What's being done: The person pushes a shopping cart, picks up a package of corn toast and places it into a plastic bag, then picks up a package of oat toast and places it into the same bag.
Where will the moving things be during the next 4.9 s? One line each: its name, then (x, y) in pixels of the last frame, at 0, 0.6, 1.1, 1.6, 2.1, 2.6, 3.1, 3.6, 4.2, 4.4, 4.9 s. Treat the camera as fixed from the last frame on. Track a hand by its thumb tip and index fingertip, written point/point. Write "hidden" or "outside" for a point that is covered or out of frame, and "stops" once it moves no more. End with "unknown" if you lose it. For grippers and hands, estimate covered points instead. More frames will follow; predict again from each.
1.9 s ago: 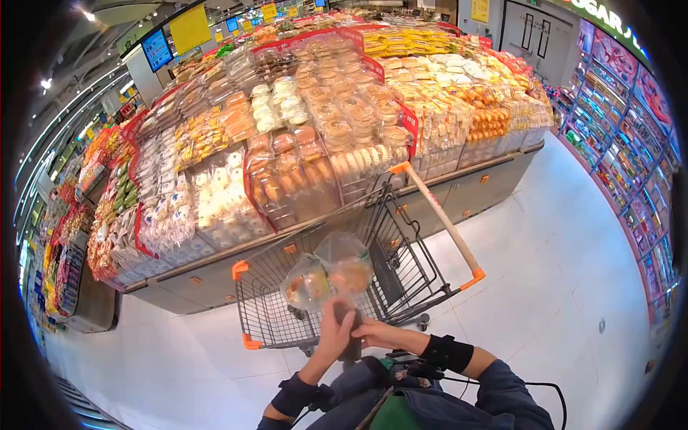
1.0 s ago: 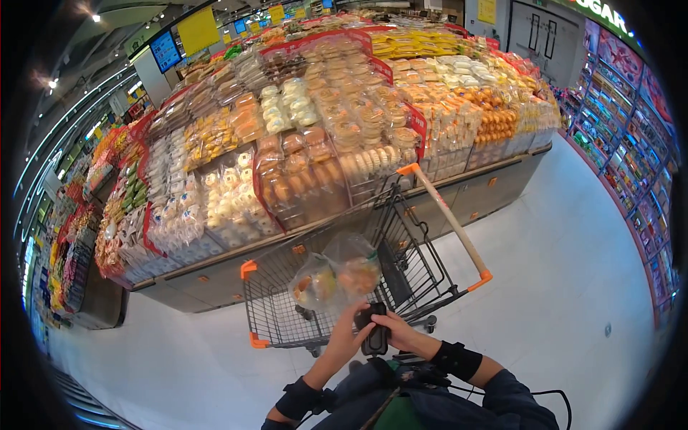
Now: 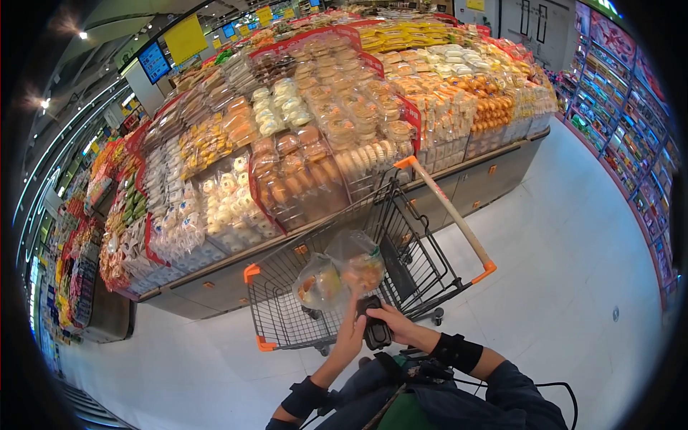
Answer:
black handheld controller: (374, 322) (342, 351) (332, 392) hidden hidden hidden hidden hidden hidden hidden hidden
left hand: (364, 316)/(355, 291) (341, 337)/(348, 338) (334, 389)/(337, 385) (338, 400)/(336, 389) (341, 400)/(334, 388) (342, 401)/(335, 389) (344, 408)/(335, 394) (340, 404)/(336, 393) (342, 407)/(337, 398) (344, 406)/(339, 397) (355, 398)/(350, 389)
right hand: (369, 309)/(362, 304) (341, 333)/(340, 330) (354, 384)/(360, 384) (343, 394)/(344, 392) (343, 398)/(344, 393) (346, 395)/(348, 391) (342, 390)/(341, 387) (338, 393)/(337, 391) (337, 396)/(336, 392) (338, 396)/(337, 394) (345, 394)/(343, 395)

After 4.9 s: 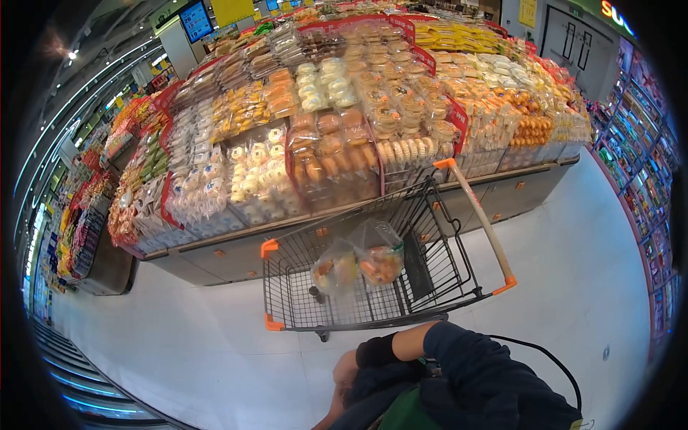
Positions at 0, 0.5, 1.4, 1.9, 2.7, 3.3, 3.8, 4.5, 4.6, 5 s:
left hand: (360, 392)/(356, 382) (355, 398)/(351, 388) (353, 387)/(352, 377) (344, 390)/(344, 381) (315, 387)/(325, 387) (357, 346)/(357, 344) (491, 289)/(484, 276) (506, 263)/(493, 257) (508, 264)/(496, 257) (512, 266)/(499, 258)
right hand: (352, 386)/(349, 387) (352, 386)/(352, 385) (350, 393)/(346, 390) (342, 395)/(341, 391) (308, 362)/(305, 360) (395, 333)/(394, 331) (507, 351)/(505, 345) (536, 306)/(534, 300) (537, 292)/(535, 286) (522, 250)/(518, 246)

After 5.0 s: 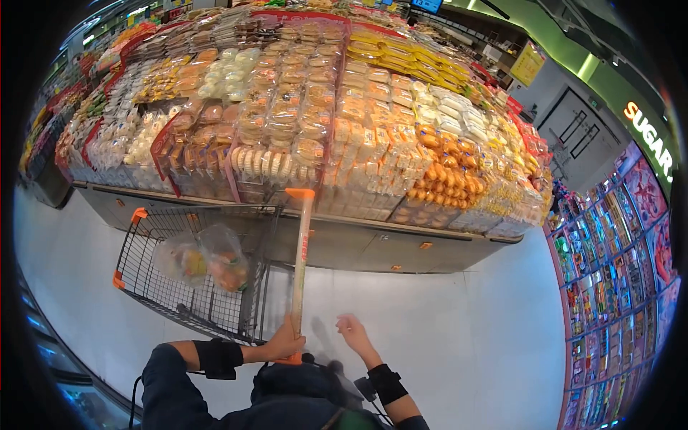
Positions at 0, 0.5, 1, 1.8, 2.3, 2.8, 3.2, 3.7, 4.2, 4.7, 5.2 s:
shopping cart with orange corners: (209, 267) (215, 270) (217, 274) (215, 284) (228, 297) (240, 309) (258, 311) (289, 306) (308, 305) (318, 308) (338, 307)
left hand: (303, 337)/(295, 320) (307, 335)/(296, 321) (314, 317)/(305, 323) (298, 340)/(294, 345) (312, 365)/(311, 369) (334, 371)/(335, 375) (362, 370)/(364, 374) (403, 359)/(406, 362) (425, 348)/(429, 351) (437, 346)/(440, 349) (457, 338)/(456, 343)
right hand: (340, 324)/(339, 318) (321, 257)/(310, 236) (314, 223)/(311, 219) (310, 248)/(307, 238) (333, 271)/(330, 263) (356, 275)/(354, 269) (382, 274)/(376, 271) (420, 268)/(409, 266) (435, 264)/(424, 263) (443, 263)/(434, 261) (457, 263)/(451, 262)

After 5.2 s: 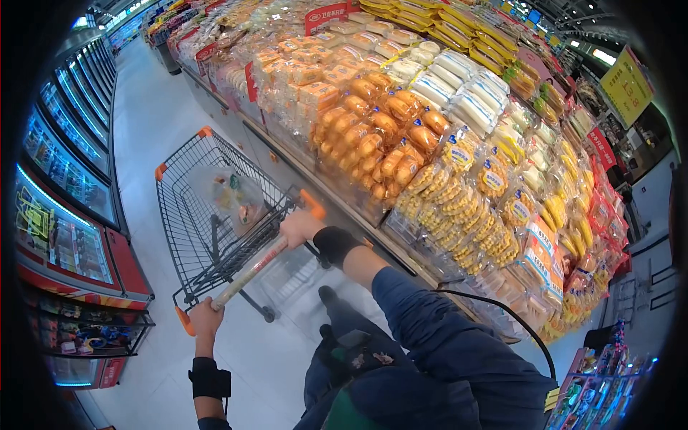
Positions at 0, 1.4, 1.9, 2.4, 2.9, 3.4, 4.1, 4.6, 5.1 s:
shopping cart with orange corners: (224, 215) (250, 234) (262, 240) (262, 242) (269, 245) (272, 246) (268, 239) stops
yellow and white corn toast package: (509, 140) (509, 140) (509, 140) (509, 140) (509, 139) (504, 137) (504, 179) (437, 260) (406, 274)
left hand: (219, 306)/(213, 308) (307, 328)/(292, 334) (322, 335)/(309, 342) (330, 338)/(318, 344) (332, 339)/(319, 346) (333, 340)/(319, 345) (393, 307)/(389, 291) (435, 283)/(425, 260) (401, 295)/(390, 275)
right hand: (295, 244)/(293, 238) (364, 275)/(362, 269) (382, 280)/(380, 276) (437, 263)/(436, 253) (519, 142)/(526, 128) (511, 146)/(519, 125) (527, 204)/(540, 170) (471, 278)/(482, 233) (433, 274)/(417, 262)

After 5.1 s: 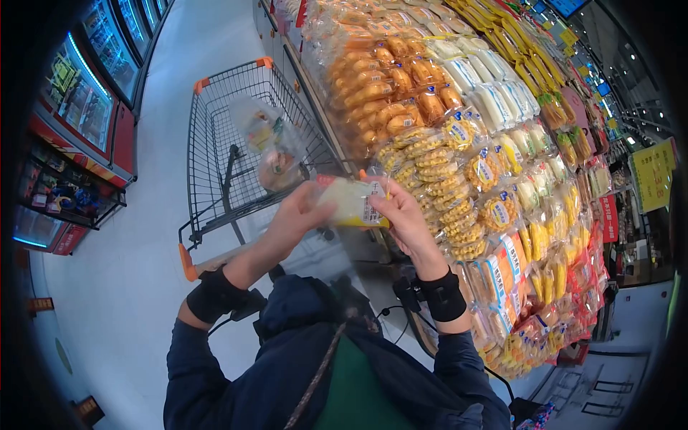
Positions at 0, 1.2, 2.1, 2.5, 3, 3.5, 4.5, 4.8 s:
clear plastic bag with orange pastries: (278, 166) (278, 166) (278, 166) (282, 150) (281, 160) (278, 159) (269, 132) (264, 137)
yellow and white corn toast package: (353, 203) (249, 227) (275, 125) (283, 136) (276, 148) (268, 154) (263, 143) (259, 136)
left hand: (331, 205)/(332, 186) (241, 234)/(246, 220) (243, 151)/(238, 151) (270, 138)/(266, 133) (272, 147)/(260, 153) (258, 162)/(254, 168) (248, 164)/(243, 154) (226, 229)/(227, 217)
right hand: (373, 197)/(364, 182) (275, 232)/(267, 203) (278, 120)/(283, 118) (284, 137)/(290, 138) (279, 154)/(281, 153) (275, 161)/(279, 156) (259, 149)/(260, 147) (286, 191)/(286, 186)

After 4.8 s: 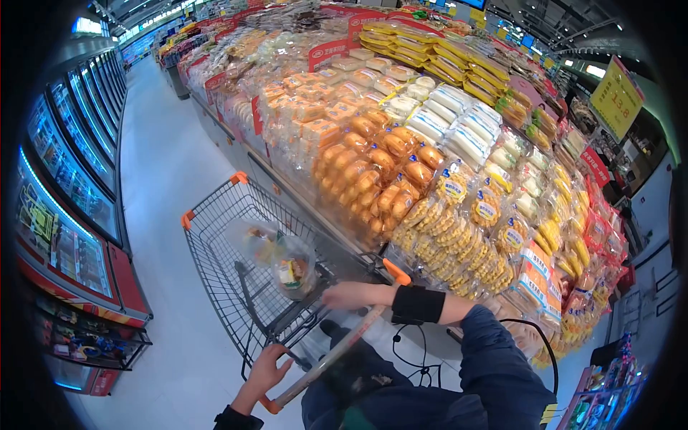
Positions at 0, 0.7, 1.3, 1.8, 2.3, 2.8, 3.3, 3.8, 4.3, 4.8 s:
shopping cart with orange corners: (267, 274) (269, 273) (266, 269) (256, 262) (243, 251) (236, 235) (231, 228) stops
left hand: (293, 362)/(287, 351) (304, 395)/(291, 390) (295, 389)/(282, 385) (269, 367)/(262, 369) (249, 344)/(242, 346) (242, 321)/(236, 321) (282, 280)/(273, 274) (292, 272)/(284, 270) (294, 265)/(285, 269) (289, 267)/(282, 272)
right hand: (331, 310)/(327, 303) (376, 319)/(373, 311) (373, 312)/(375, 304) (352, 301)/(354, 293) (331, 279)/(333, 271) (323, 253)/(322, 248) (311, 250)/(309, 242) (382, 129)/(380, 124) (534, 115)/(537, 120) (530, 119)/(530, 127)

